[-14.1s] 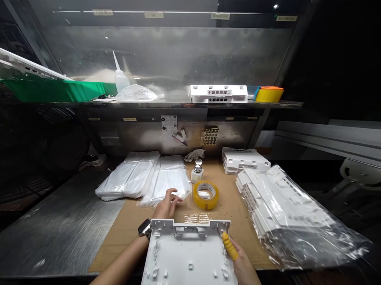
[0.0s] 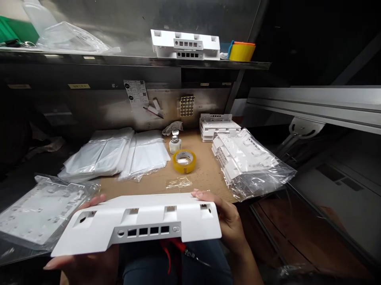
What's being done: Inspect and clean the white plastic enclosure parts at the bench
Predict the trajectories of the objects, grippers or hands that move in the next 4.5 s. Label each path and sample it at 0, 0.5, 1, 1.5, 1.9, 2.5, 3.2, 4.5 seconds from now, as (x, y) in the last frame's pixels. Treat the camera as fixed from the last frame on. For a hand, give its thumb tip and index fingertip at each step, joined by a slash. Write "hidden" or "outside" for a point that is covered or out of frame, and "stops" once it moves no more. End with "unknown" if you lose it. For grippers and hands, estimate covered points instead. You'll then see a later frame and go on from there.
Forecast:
white plastic enclosure cover: (140, 222) (153, 217) (159, 216) (162, 222) (157, 210) (150, 214) (153, 218) (162, 207)
right hand: (203, 211)/(199, 198) (200, 208)/(196, 196) (200, 210)/(199, 198) (206, 212)/(201, 206) (207, 199)/(208, 183) (206, 214)/(201, 200) (206, 210)/(202, 191) (207, 204)/(205, 198)

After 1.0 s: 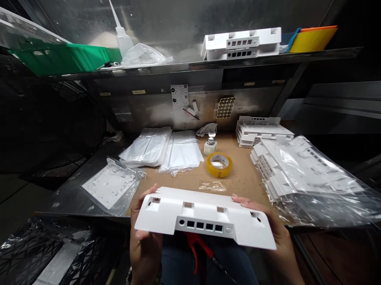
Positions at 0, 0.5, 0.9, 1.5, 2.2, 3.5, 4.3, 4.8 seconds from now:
white plastic enclosure cover: (204, 215) (205, 223) (198, 208) (191, 210) (193, 215) (203, 206) (181, 201) (169, 198)
left hand: (141, 233)/(152, 192) (154, 205)/(174, 199) (151, 219)/(159, 199) (123, 220)/(154, 198) (163, 215)/(164, 206) (143, 195)/(154, 186) unknown
right hand: (244, 222)/(243, 208) (252, 227)/(248, 218) (252, 212)/(253, 193) (251, 228)/(244, 211) (249, 223)/(244, 201) (256, 218)/(252, 211) unknown

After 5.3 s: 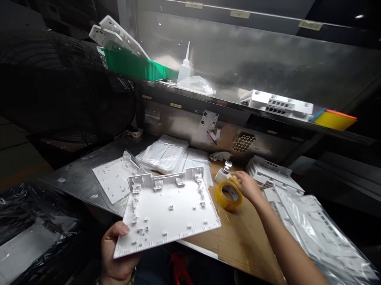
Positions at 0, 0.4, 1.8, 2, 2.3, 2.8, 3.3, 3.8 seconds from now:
white plastic enclosure cover: (168, 212) (169, 214) (187, 208) (189, 209) (191, 210) (182, 219) (177, 224) hidden
small white cleaning wipe: hidden (227, 163) (185, 252) (185, 252) (234, 222) (241, 230) (254, 207) (240, 197)
left hand: (127, 229)/(145, 193) (144, 220)/(158, 191) (179, 214)/(178, 188) unknown
right hand: (231, 180)/(230, 176) (227, 167)/(228, 167) (185, 252)/(183, 250) (187, 255)/(185, 254) (237, 232)/(237, 225) (249, 236)/(244, 232) (258, 216)/(256, 211) (248, 203)/(244, 198)

